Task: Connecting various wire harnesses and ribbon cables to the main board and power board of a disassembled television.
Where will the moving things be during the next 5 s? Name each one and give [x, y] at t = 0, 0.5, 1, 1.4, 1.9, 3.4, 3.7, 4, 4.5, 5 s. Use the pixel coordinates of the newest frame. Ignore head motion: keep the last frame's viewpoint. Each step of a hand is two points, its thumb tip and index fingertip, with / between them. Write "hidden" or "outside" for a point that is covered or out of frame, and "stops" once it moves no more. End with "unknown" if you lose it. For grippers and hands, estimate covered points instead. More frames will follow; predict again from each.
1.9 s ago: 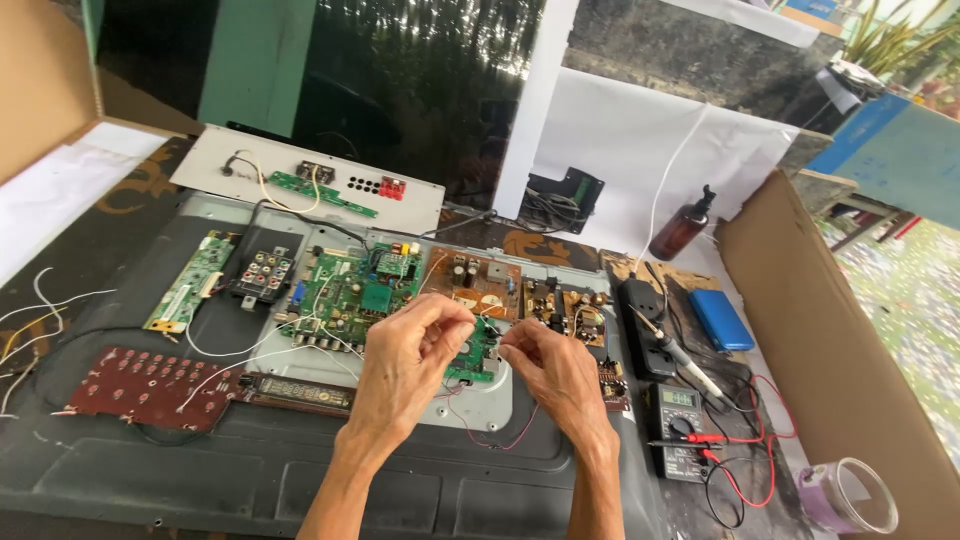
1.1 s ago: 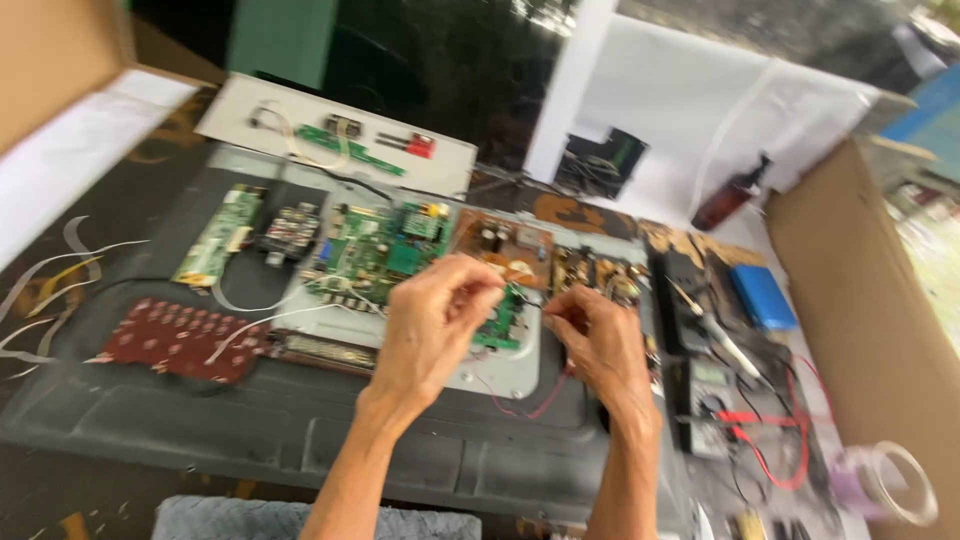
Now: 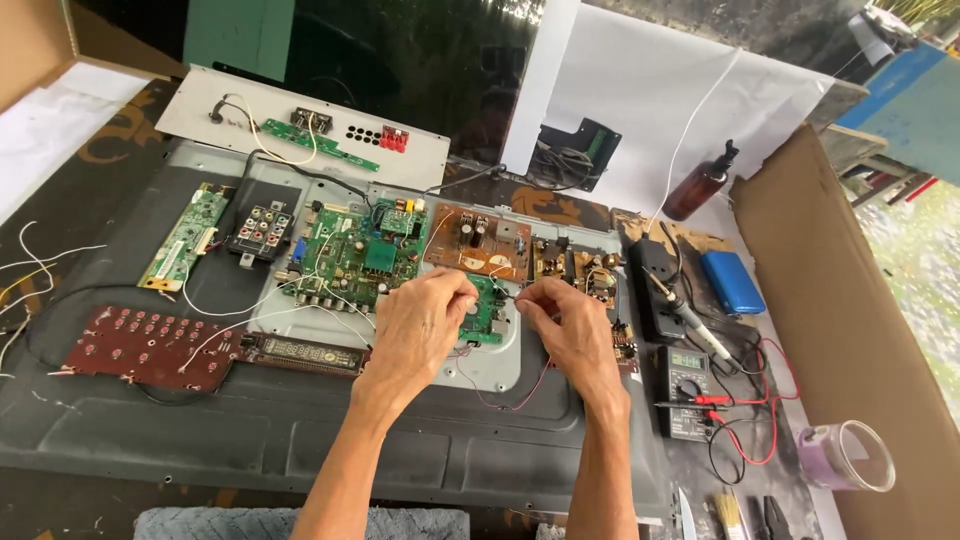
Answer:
short black and white wire lead: [504, 294] [488, 304] [494, 304] [492, 308] [495, 307] [502, 298] [503, 309] [498, 314] stops
left hand: [469, 298]/[475, 306] [484, 334]/[479, 323] [473, 319]/[480, 329] [470, 319]/[478, 334] [483, 316]/[477, 330] [491, 311]/[490, 318] [500, 296]/[499, 300] [477, 296]/[479, 305] [520, 536]/outside [475, 317]/[480, 313]
right hand: [519, 306]/[516, 306] [490, 310]/[494, 314] [494, 309]/[497, 316] [496, 319]/[498, 320] [504, 315]/[499, 319] [502, 314]/[505, 317] [502, 324]/[506, 323] stops

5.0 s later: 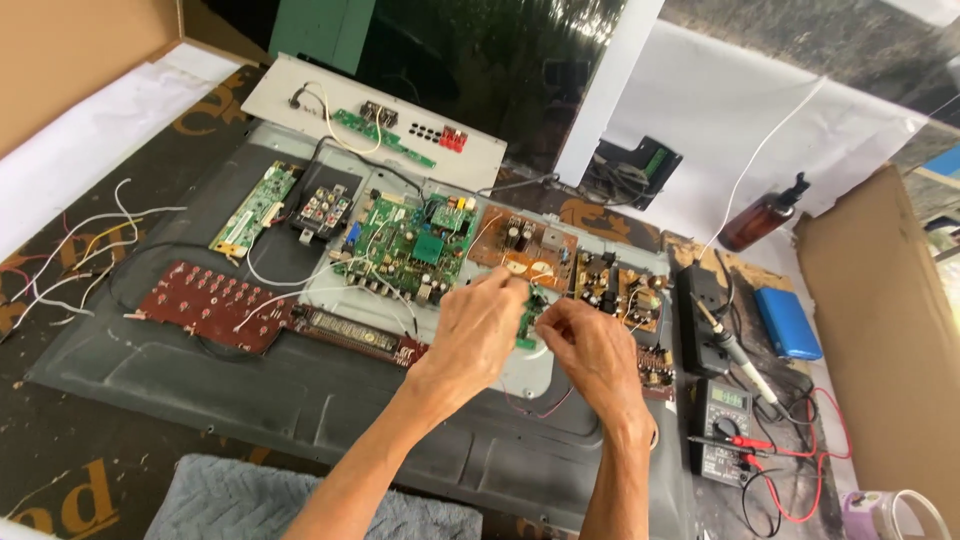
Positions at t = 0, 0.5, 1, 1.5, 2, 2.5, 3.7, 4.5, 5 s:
short black and white wire lead: [537, 320] [538, 311] [541, 314] [541, 316] [540, 317] [553, 307] [555, 310] [551, 312] [553, 322]
left hand: [514, 319]/[520, 316] [525, 332]/[526, 333] [525, 326]/[532, 330] [527, 329]/[534, 330] [525, 329]/[532, 332] [530, 333]/[533, 338] [523, 324]/[528, 342] [527, 326]/[531, 340] [534, 328]/[534, 336]
right hand: [541, 334]/[541, 334] [540, 329]/[540, 330] [542, 327]/[543, 329] [545, 328]/[544, 330] [545, 328]/[545, 331] [698, 290]/[723, 289] [707, 302]/[755, 296] [580, 328]/[574, 319] [555, 339]/[558, 329]

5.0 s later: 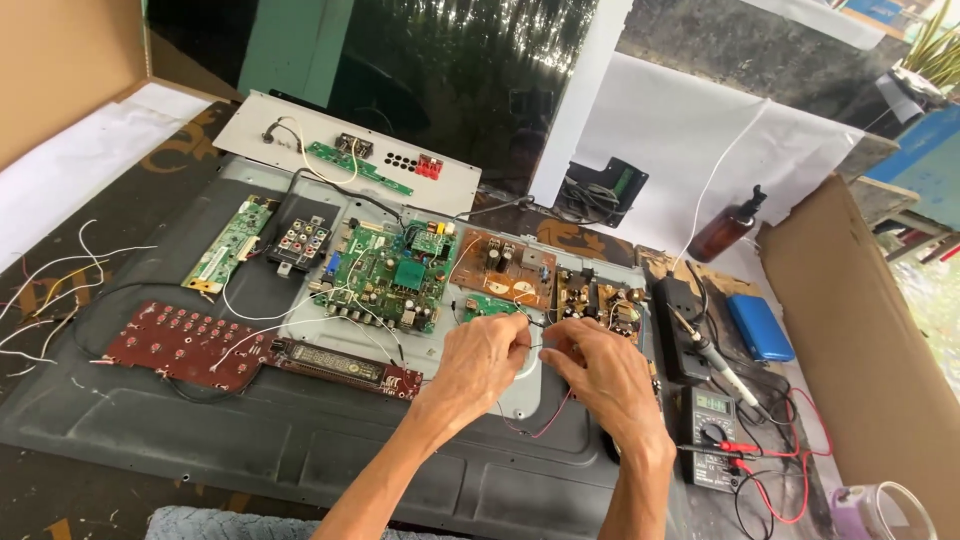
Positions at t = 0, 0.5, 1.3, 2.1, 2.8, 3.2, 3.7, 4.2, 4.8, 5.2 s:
thin red and black wire lead: [531, 435] [531, 435] [531, 435] [531, 435] [529, 398] [525, 405] [508, 414] stops
left hand: [519, 344]/[520, 352] [515, 342]/[516, 350] [512, 348]/[518, 350] [510, 344]/[516, 347] [539, 344]/[540, 356] [530, 358]/[527, 362] [518, 365]/[515, 371] [509, 362]/[506, 372] [508, 355]/[510, 356] [486, 336]/[491, 334]
right hand: [541, 353]/[543, 344] [533, 347]/[533, 351] [561, 335]/[561, 331] [547, 326]/[547, 326] [540, 364]/[538, 337] [531, 366]/[529, 364] [525, 376]/[530, 370] [524, 376]/[525, 376] [520, 375]/[524, 376] [531, 373]/[533, 374]

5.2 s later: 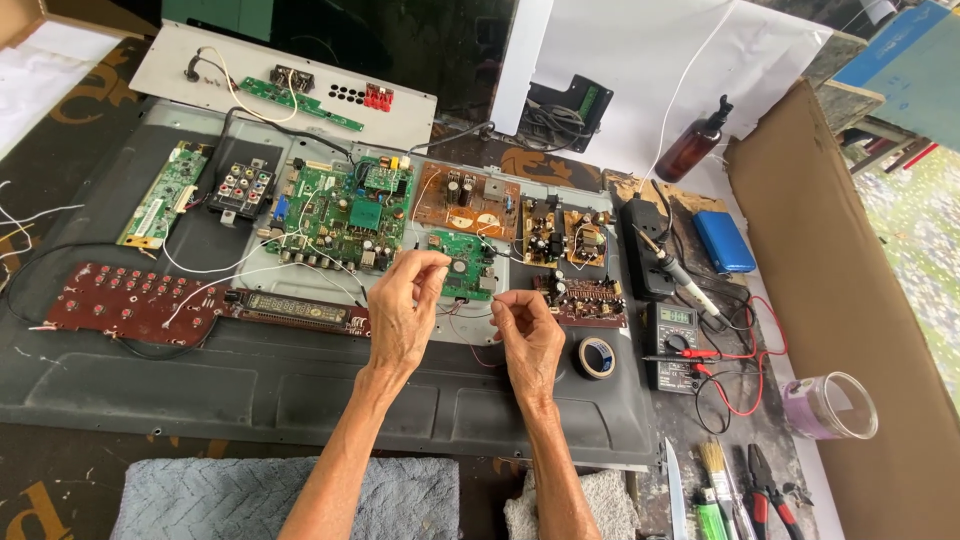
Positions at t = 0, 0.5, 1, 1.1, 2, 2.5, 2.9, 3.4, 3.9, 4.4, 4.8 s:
left hand: [444, 267]/[449, 265] [433, 260]/[435, 260] [395, 251]/[406, 238] [386, 251]/[397, 235] [430, 284]/[441, 268] [494, 304]/[486, 303] [499, 315]/[498, 305] [486, 310]/[483, 314] [482, 306]/[479, 312] [471, 301]/[475, 313] [473, 300]/[473, 309]

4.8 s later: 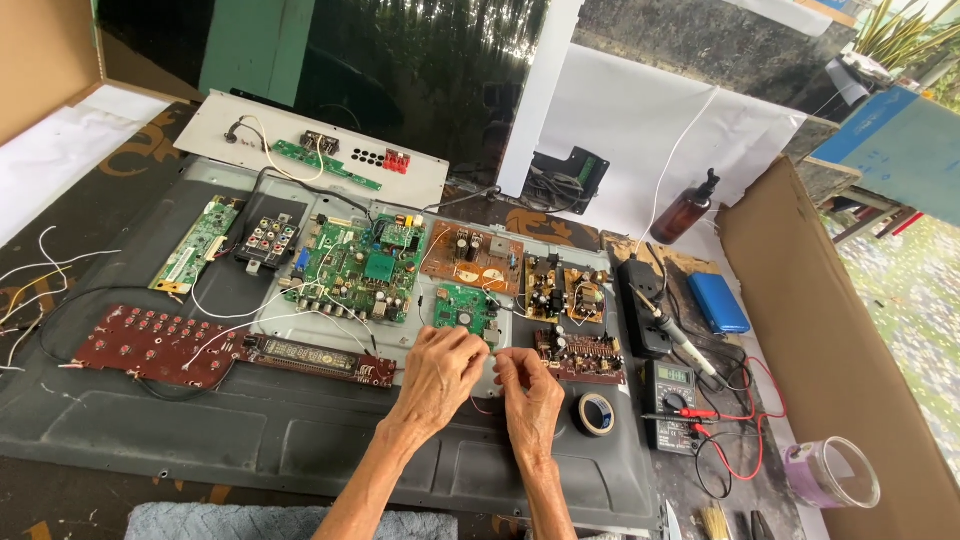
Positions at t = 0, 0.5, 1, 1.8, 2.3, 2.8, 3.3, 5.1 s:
left hand: [479, 350]/[479, 359] [452, 324]/[455, 326] [439, 325]/[441, 326] [453, 330]/[456, 333] [466, 332]/[463, 342] [465, 332]/[465, 340] [467, 333]/[466, 340] [474, 335]/[471, 330]
right hand: [502, 357]/[499, 361] [554, 351]/[548, 341] [519, 362]/[501, 353] [502, 364]/[492, 360] [502, 363]/[493, 359] [500, 363]/[492, 360] [500, 366]/[486, 362] [500, 369]/[484, 365]

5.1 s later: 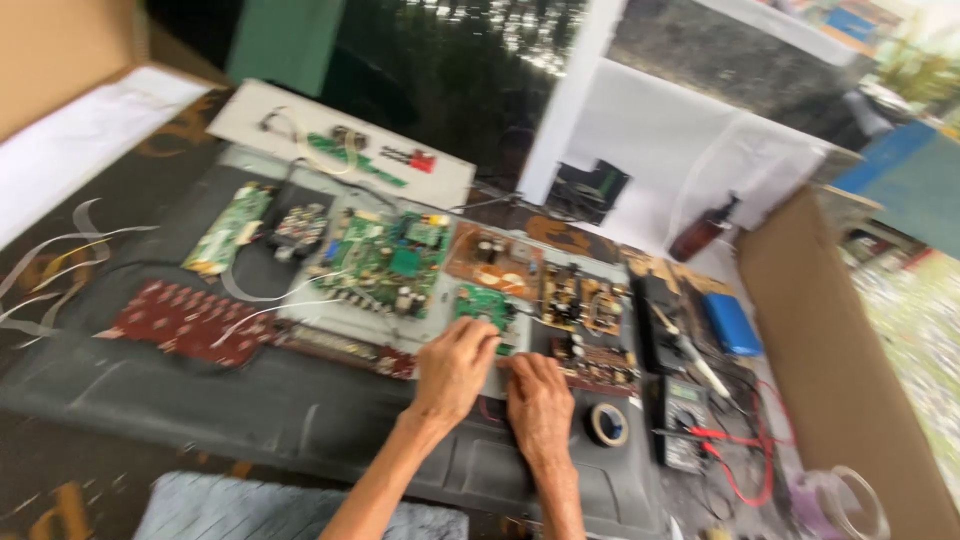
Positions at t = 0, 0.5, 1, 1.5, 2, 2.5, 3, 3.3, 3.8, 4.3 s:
loose white and red wire bunch: [94, 235] [94, 235] [94, 235] [94, 235] [96, 240] [39, 249] [33, 207] [49, 178] [263, 196] [505, 359]

